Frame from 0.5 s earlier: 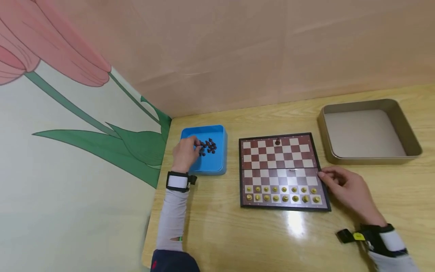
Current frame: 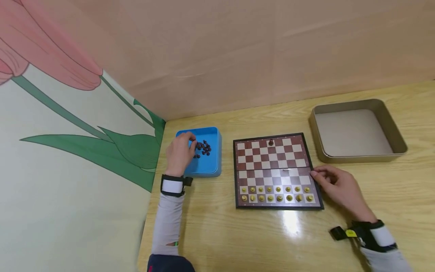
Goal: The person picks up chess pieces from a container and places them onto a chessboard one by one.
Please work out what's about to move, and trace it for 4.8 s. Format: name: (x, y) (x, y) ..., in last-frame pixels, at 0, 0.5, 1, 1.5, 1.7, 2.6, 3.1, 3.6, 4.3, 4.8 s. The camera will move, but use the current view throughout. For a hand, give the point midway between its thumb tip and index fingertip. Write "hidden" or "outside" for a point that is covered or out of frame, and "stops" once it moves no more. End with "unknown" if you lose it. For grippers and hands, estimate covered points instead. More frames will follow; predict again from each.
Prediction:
dark chess piece: (197, 144) (204, 139) (225, 135) (242, 137) (248, 136) (262, 140) stops
left hand: (207, 141) (213, 135) (236, 132) (253, 133) (260, 134) (274, 139) (276, 141) (275, 142) (263, 142) (236, 140)

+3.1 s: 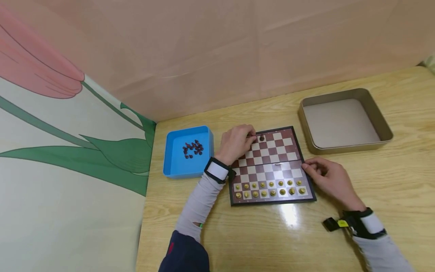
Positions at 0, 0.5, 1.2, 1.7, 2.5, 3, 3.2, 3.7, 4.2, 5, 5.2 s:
dark chess piece: hidden hidden hidden hidden hidden hidden hidden hidden (194, 143) (197, 138) (200, 136)
left hand: (267, 137) (267, 137) (254, 138) (227, 138) (208, 145) (204, 145) (203, 144) (204, 143) (204, 143) (207, 135) (210, 133)

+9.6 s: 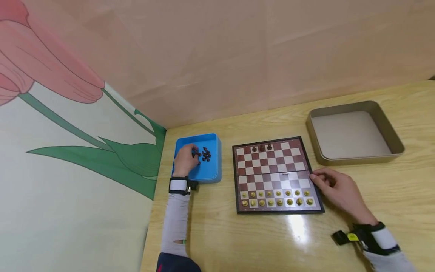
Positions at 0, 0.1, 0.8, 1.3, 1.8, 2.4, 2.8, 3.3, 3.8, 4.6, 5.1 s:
dark chess piece: hidden hidden (198, 153) (198, 147) (212, 145) (230, 145) (241, 147) (246, 148) stops
left hand: (209, 152) (209, 152) (206, 151) (208, 146) (222, 144) (240, 145) (251, 147) (256, 148) (258, 148) (259, 147) (251, 144)

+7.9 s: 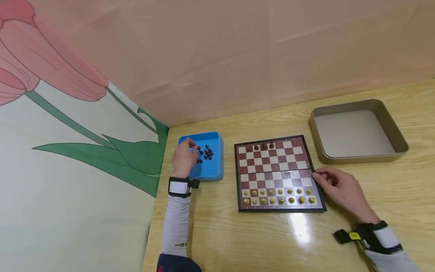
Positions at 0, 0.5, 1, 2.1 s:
dark chess piece: (198, 147) (210, 146) (219, 145) (239, 146)
left hand: (208, 146) (220, 144) (230, 143) (249, 144)

